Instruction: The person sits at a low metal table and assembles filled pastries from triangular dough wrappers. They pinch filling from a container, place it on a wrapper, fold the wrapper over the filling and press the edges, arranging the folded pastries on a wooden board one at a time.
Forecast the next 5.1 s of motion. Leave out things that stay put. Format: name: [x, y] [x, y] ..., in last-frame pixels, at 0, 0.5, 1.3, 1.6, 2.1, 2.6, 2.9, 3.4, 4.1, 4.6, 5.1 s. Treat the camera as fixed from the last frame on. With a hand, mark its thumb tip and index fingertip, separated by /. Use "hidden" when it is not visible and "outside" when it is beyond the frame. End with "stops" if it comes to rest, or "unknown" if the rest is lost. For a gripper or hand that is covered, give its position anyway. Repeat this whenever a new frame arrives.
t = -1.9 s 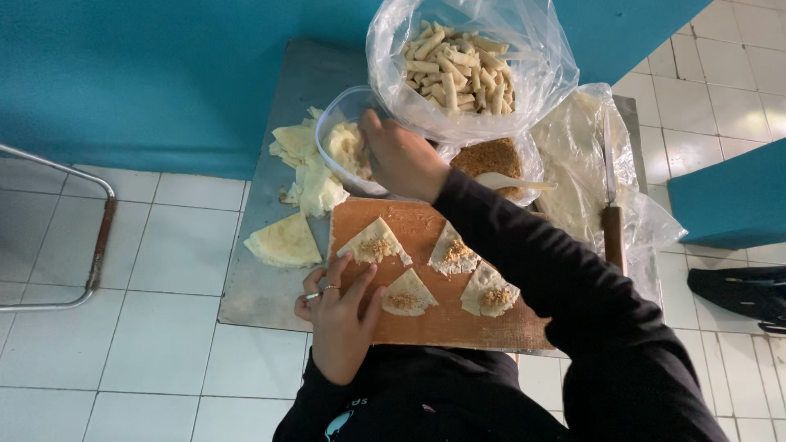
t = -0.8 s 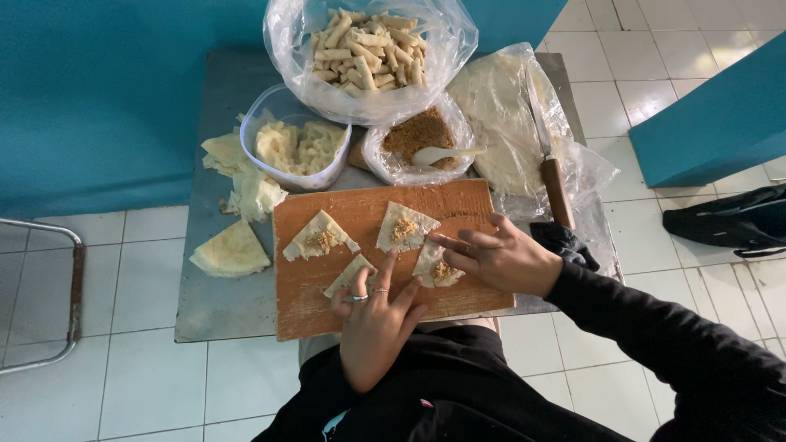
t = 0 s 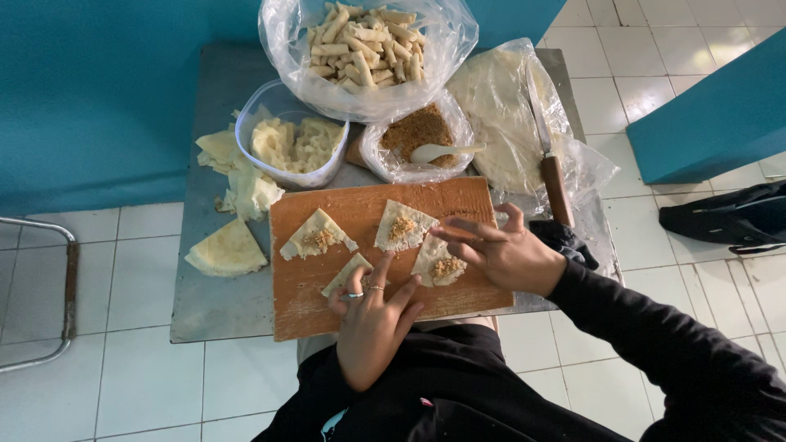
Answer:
left hand: [423, 308]/[416, 284] [421, 309]/[417, 284] [417, 310]/[416, 288] [401, 316]/[400, 294] [364, 306]/[361, 291] [344, 310]/[343, 296] [333, 307]/[333, 288] [411, 300]/[404, 278] [434, 278]/[428, 268] [444, 282]/[436, 257] [454, 287]/[450, 263]
right hand: [471, 259]/[442, 246] [474, 241]/[437, 241] [417, 209]/[409, 151] [358, 166]/[350, 146] [378, 186]/[351, 144] [356, 185]/[344, 168] [361, 174]/[345, 138] [473, 252]/[471, 235] [469, 262]/[473, 253] [469, 266]/[482, 239] [470, 278]/[470, 235]

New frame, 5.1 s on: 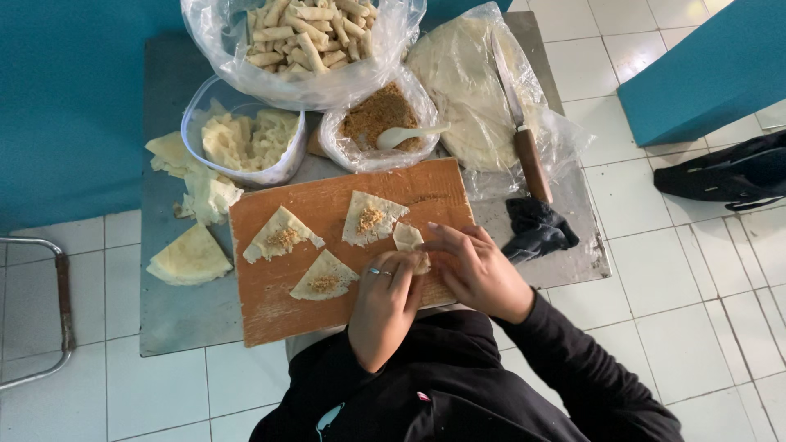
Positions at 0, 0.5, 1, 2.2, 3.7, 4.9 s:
triangular dough wrapper with filling: [413, 249] [411, 244] [406, 236] [407, 236] hidden [378, 242]
left hand: [424, 277]/[417, 253] [407, 268]/[411, 252] [404, 264]/[407, 245] [390, 254]/[393, 236] [395, 249]/[392, 231] [306, 268]/[295, 246]
right hand: [440, 266]/[434, 222] [433, 272]/[420, 223] [423, 251]/[418, 228] [420, 243]/[416, 235] [420, 241]/[401, 222] [392, 237]/[384, 228]

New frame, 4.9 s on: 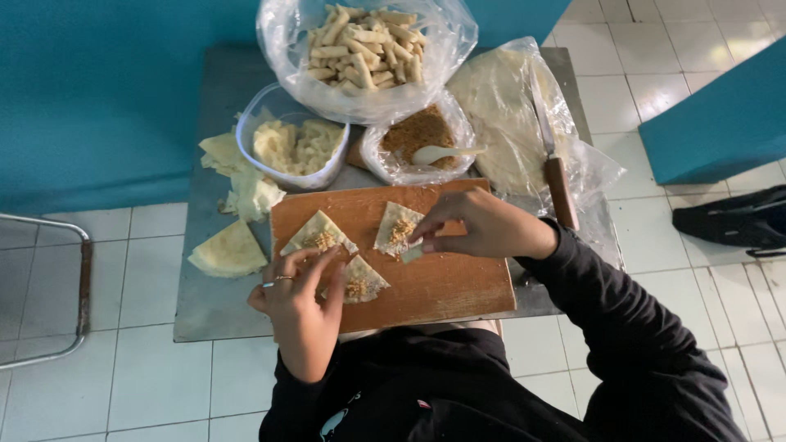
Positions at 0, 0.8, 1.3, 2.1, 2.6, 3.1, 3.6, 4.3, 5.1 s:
left hand: [343, 270]/[336, 249] [376, 250]/[366, 248] [382, 250]/[375, 216] [393, 238]/[383, 212] [391, 257]/[398, 222] [398, 253]/[404, 228] [397, 249]/[405, 232] stops
right hand: [429, 248]/[421, 239] [430, 232]/[438, 216] [423, 227]/[432, 210] [408, 220]/[391, 180] [430, 234]/[402, 190] [426, 236]/[406, 190] [428, 240]/[406, 193] stops

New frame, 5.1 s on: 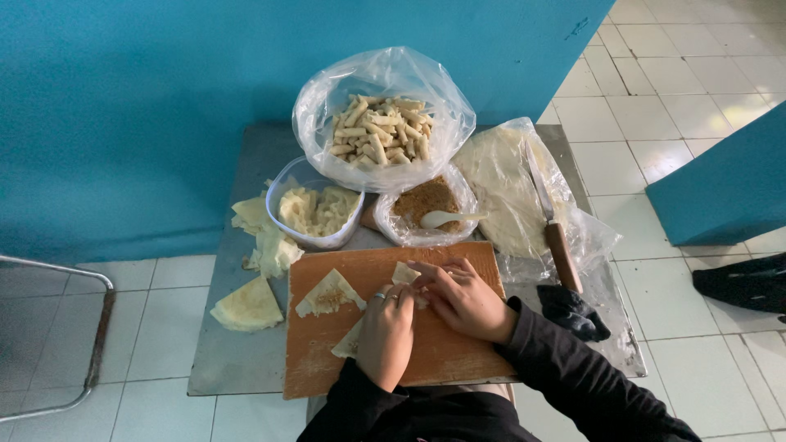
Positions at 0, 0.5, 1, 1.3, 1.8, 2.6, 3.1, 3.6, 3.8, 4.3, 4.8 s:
left hand: [406, 309]/[410, 294] [408, 308]/[411, 295] [403, 305]/[406, 294] [406, 292]/[407, 284] [400, 294]/[405, 290] [390, 287]/[403, 282] [393, 291]/[407, 275] [402, 282]/[398, 278] [404, 276]/[404, 272] [404, 286]/[395, 281] [398, 268]/[390, 268]
right hand: [432, 300]/[411, 258] [430, 299]/[411, 259] [427, 309]/[411, 256] [425, 298]/[405, 260] [423, 282]/[404, 263] [428, 295]/[410, 268] [421, 287]/[414, 282] [415, 281]/[408, 275] [422, 286]/[410, 272] [418, 282]/[410, 273] [419, 279]/[408, 266]

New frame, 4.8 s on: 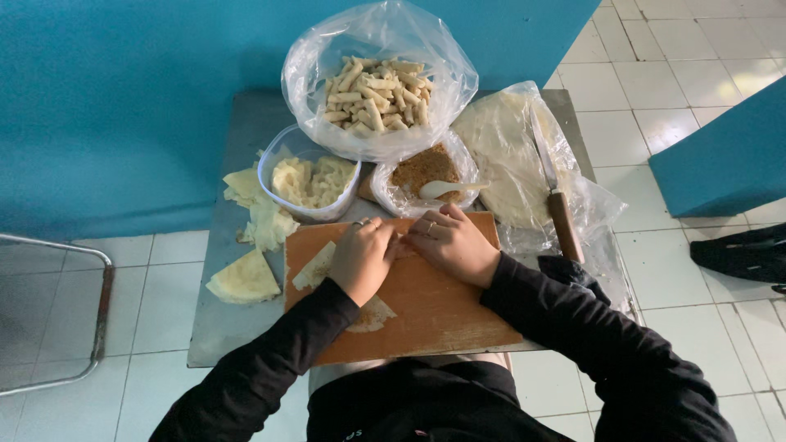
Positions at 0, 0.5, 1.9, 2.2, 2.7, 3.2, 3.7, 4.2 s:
triangular dough wrapper with filling: [372, 316] [372, 316] [372, 316] [362, 311] [357, 312] [359, 310] [367, 310] [366, 298]
left hand: [396, 240]/[388, 240] [386, 245]/[388, 240] [334, 328]/[323, 317] [340, 323]/[335, 321] [335, 328]/[327, 325] [347, 316]/[342, 297] [354, 335]/[360, 301] [368, 325]/[361, 307]
right hand: [418, 251]/[407, 238] [416, 248]/[396, 227] [393, 285]/[392, 276] [389, 330]/[387, 311] [375, 324]/[382, 306] [376, 318]/[373, 286] [383, 325]/[372, 295] [386, 332]/[387, 309]

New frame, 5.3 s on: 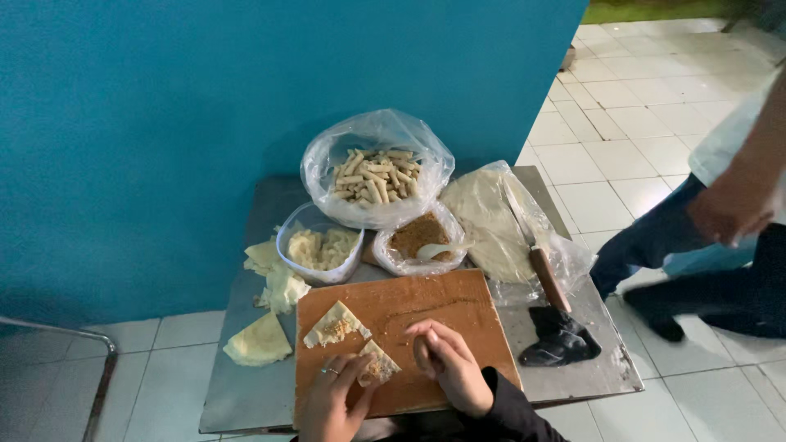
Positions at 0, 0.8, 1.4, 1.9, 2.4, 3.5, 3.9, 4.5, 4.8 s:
left hand: [374, 383]/[369, 354] [344, 365]/[343, 353] stops
right hand: [431, 330]/[407, 333] [417, 354]/[409, 351] [417, 354]/[410, 352] [416, 354]/[410, 354] [415, 355]/[408, 351] stops

